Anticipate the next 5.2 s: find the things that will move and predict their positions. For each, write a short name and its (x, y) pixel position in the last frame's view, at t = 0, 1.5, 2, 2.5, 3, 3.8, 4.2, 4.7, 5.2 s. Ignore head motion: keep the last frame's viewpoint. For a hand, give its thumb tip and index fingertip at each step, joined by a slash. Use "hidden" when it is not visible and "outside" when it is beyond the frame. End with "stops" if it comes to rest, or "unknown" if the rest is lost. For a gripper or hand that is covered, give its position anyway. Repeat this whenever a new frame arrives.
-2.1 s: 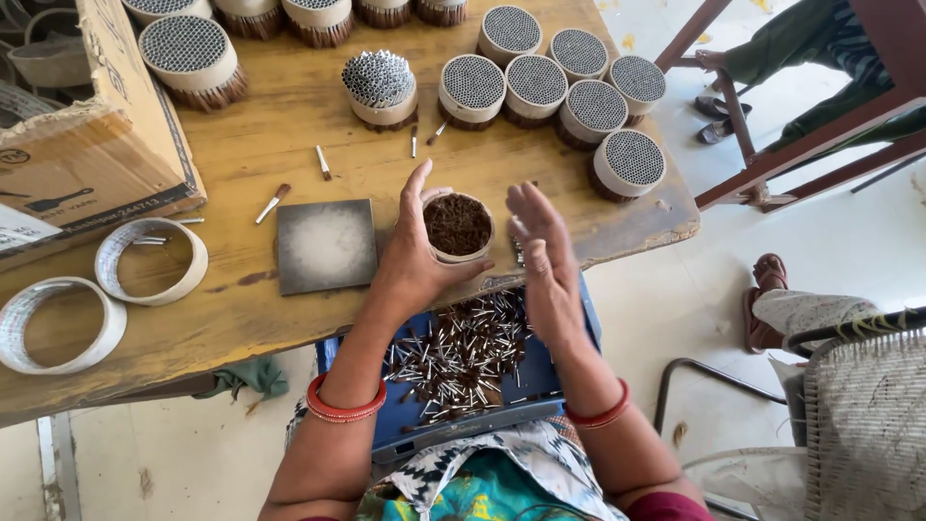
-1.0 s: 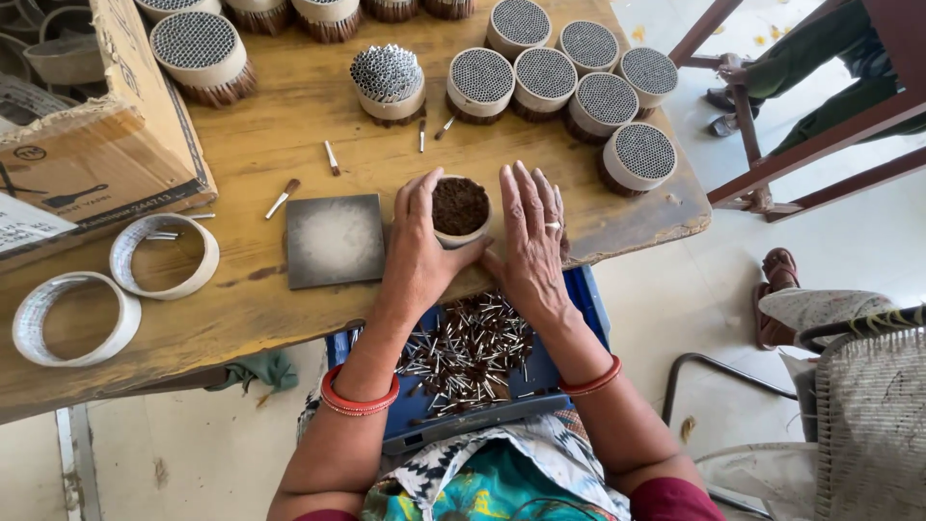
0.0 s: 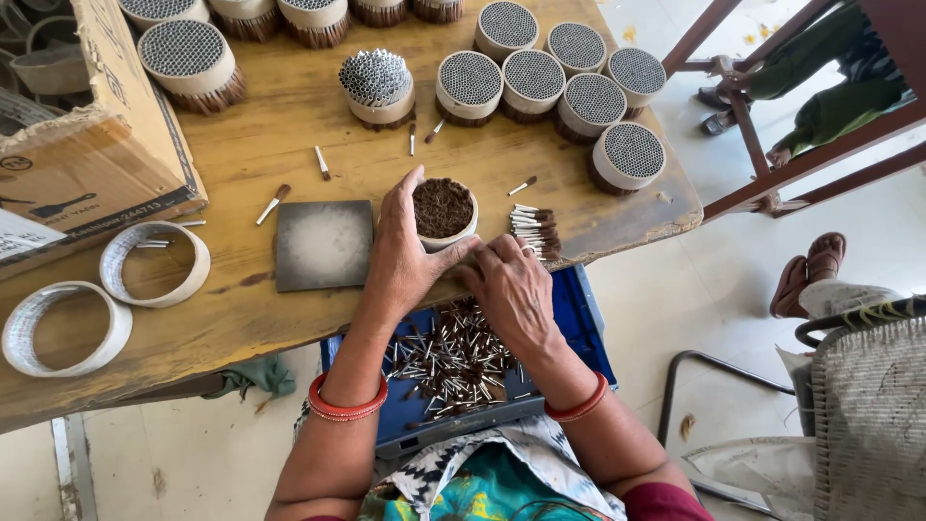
cardboard ring packed with brown brush heads: (443, 213) (448, 215) (453, 218) (454, 222) (453, 233) (465, 244) (447, 211) (446, 235) (448, 234)
left hand: (475, 241)/(414, 167) (482, 252)/(400, 161) (490, 260)/(409, 151) (459, 253)/(407, 169) (448, 265)/(429, 192) (509, 250)/(496, 228) (449, 157)/(471, 178) (442, 200)/(452, 220) (464, 285)/(451, 192)
right hand: (464, 270)/(474, 249) (553, 203)/(508, 164) (473, 236)/(473, 151) (466, 234)/(464, 153) (459, 283)/(459, 183) (535, 241)/(519, 180) (534, 244)/(523, 184) (498, 240)/(496, 202) (481, 272)/(448, 234)

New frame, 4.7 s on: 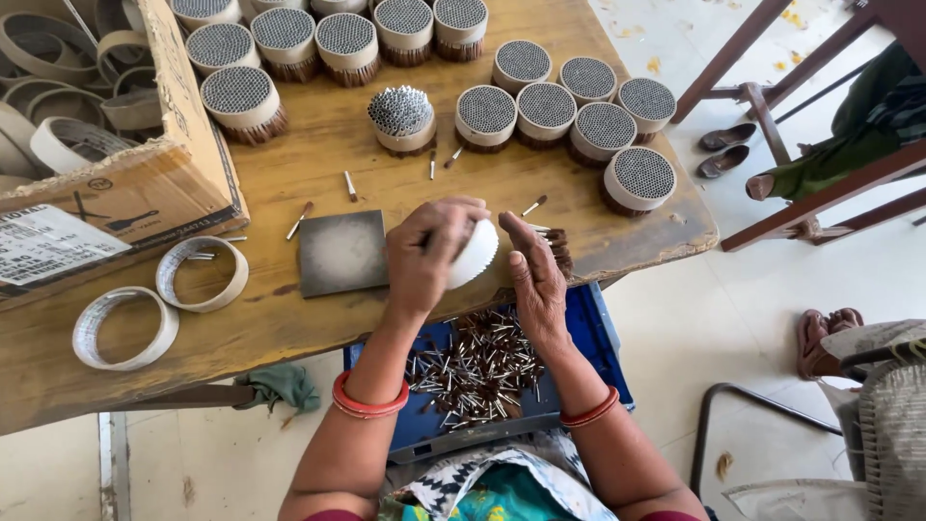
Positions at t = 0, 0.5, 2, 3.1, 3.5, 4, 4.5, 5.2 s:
small brush head with metal ferrule: (534, 205) (534, 205) (534, 205) (508, 257) hidden hidden hidden hidden
small brush head with metal ferrule: (453, 156) (453, 156) (453, 156) (453, 156) (453, 156) (453, 156) (453, 156) (464, 180)
left hand: (459, 215)/(469, 234) (481, 296)/(469, 210) (499, 284)/(420, 182) (503, 278)/(491, 221) (497, 293)/(465, 192) (505, 299)/(445, 187) (503, 290)/(407, 183) (502, 285)/(425, 183)
right hand: (511, 252)/(510, 218) (496, 284)/(465, 247) (456, 305)/(455, 209) (524, 257)/(508, 242) (511, 274)/(496, 256) (508, 281)/(490, 267) (453, 309)/(450, 201) (474, 178)/(475, 170)

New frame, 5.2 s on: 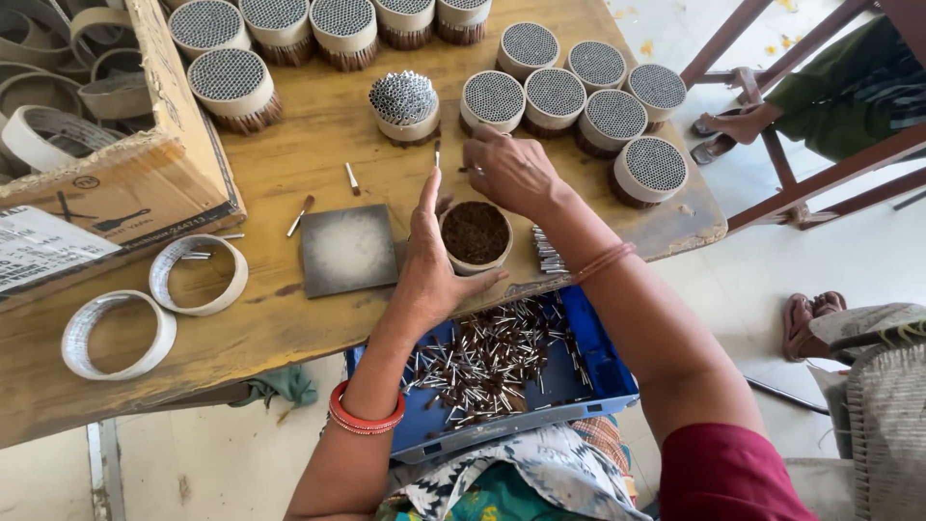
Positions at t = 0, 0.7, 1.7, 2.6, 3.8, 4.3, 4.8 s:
small brush head with metal ferrule: (466, 168) (509, 258) hidden hidden hidden hidden hidden
small brush head with metal ferrule: (437, 153) (437, 153) (437, 153) (453, 177) hidden hidden hidden
left hand: (508, 277)/(429, 171) (505, 284)/(475, 192) (510, 285)/(467, 191) (513, 280)/(447, 177) (515, 282)/(441, 175) (516, 291)/(440, 176) (485, 268)/(462, 194)
right hand: (476, 166)/(477, 157) (527, 254)/(523, 245) (506, 273)/(501, 262) (463, 174)/(470, 164) (515, 260)/(505, 252) (473, 303)/(473, 198) (502, 286)/(475, 194)

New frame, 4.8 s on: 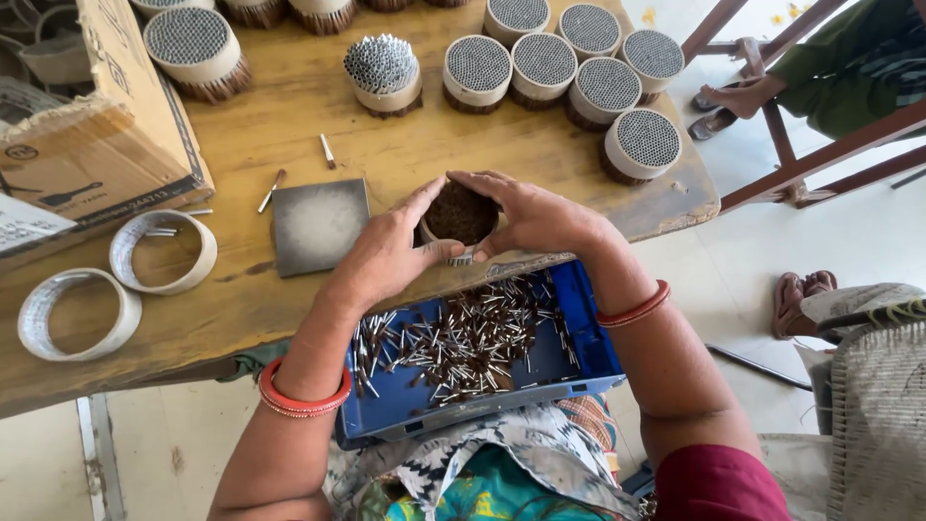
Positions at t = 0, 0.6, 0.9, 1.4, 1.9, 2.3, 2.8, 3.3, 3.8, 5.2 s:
left hand: (461, 251)/(438, 174) (471, 279)/(424, 188) (483, 275)/(476, 181) (498, 264)/(453, 156) (495, 257)/(433, 148) (489, 250)/(415, 141) (500, 258)/(435, 148) (494, 255)/(435, 150) (494, 253)/(421, 144) (507, 253)/(438, 151)
right hand: (479, 270)/(451, 174) (498, 272)/(477, 189) (491, 267)/(464, 225) (521, 261)/(457, 227) (460, 276)/(472, 158) (441, 291)/(444, 178) (486, 291)/(498, 175) (492, 257)/(496, 171) (457, 273)/(462, 167) (552, 281)/(543, 263)

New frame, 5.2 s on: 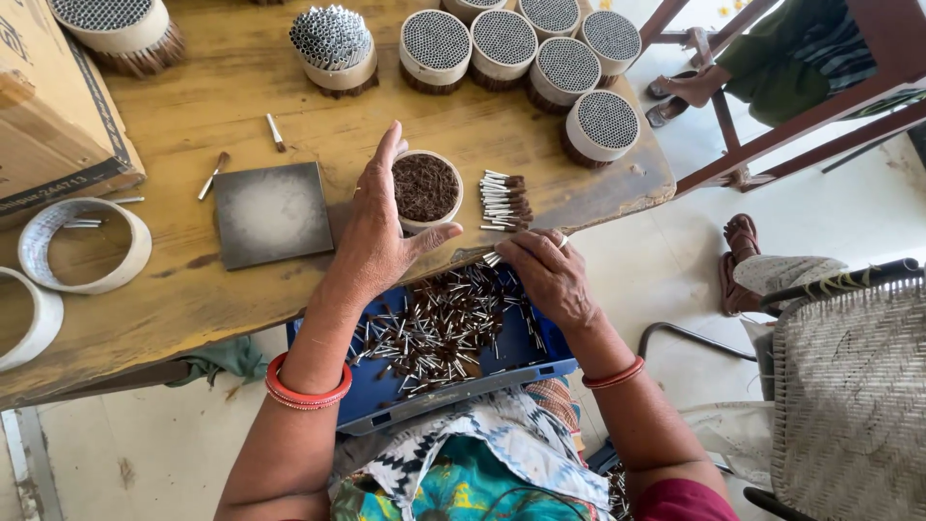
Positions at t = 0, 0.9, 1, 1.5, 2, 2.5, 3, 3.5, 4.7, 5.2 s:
few small brush heads with metal ferrules: (495, 258) (458, 220) (458, 223) (479, 222) hidden hidden hidden hidden hidden hidden
left hand: (463, 233)/(387, 126) (449, 231)/(437, 214) (447, 224)/(420, 173) (459, 239)/(426, 146) (462, 244)/(414, 136) (460, 240)/(422, 143) (453, 250)/(435, 149) (464, 252)/(422, 147) (466, 248)/(380, 122) (458, 239)/(362, 118)
right hand: (511, 261)/(502, 243) (472, 225)/(458, 204) (491, 222)/(476, 202) (492, 225)/(479, 217) (496, 224)/(471, 221) (488, 237)/(467, 233) (475, 235)/(447, 223) (472, 222)/(447, 217) (430, 281)/(425, 161) (526, 186)/(504, 87)

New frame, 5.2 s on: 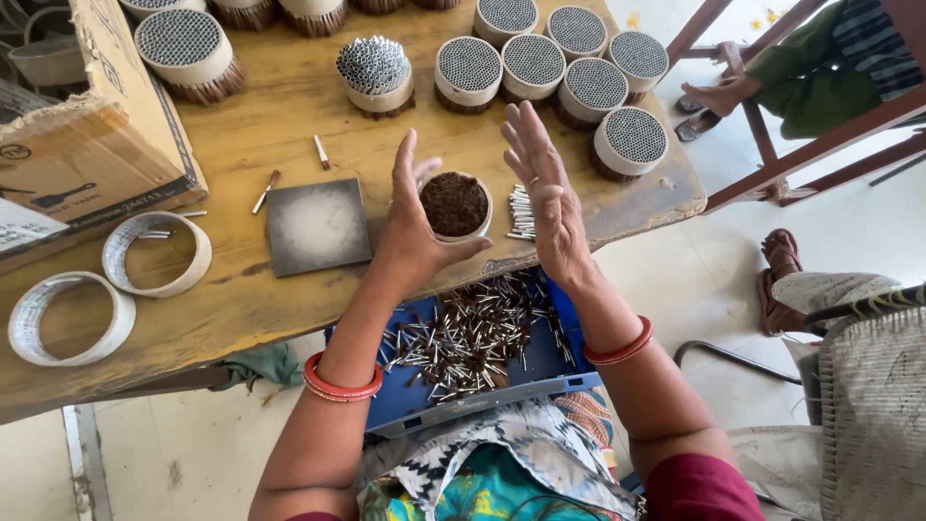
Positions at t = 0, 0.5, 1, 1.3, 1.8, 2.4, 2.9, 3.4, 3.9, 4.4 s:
left hand: (490, 247)/(405, 135) (498, 262)/(421, 138) (493, 254)/(415, 139) (484, 254)/(404, 146) (463, 233)/(442, 166) (438, 250)/(407, 197) (423, 219)/(435, 173) (430, 248)/(408, 186) (425, 236)/(427, 171) (416, 243)/(422, 175)
right hand: (558, 195)/(538, 105) (508, 179)/(522, 117) (512, 181)/(512, 174) (473, 215)/(505, 117) (479, 251)/(464, 162) (477, 249)/(471, 174) (465, 251)/(444, 161) (476, 255)/(460, 174) (464, 235)/(447, 156) (458, 249)/(441, 162)

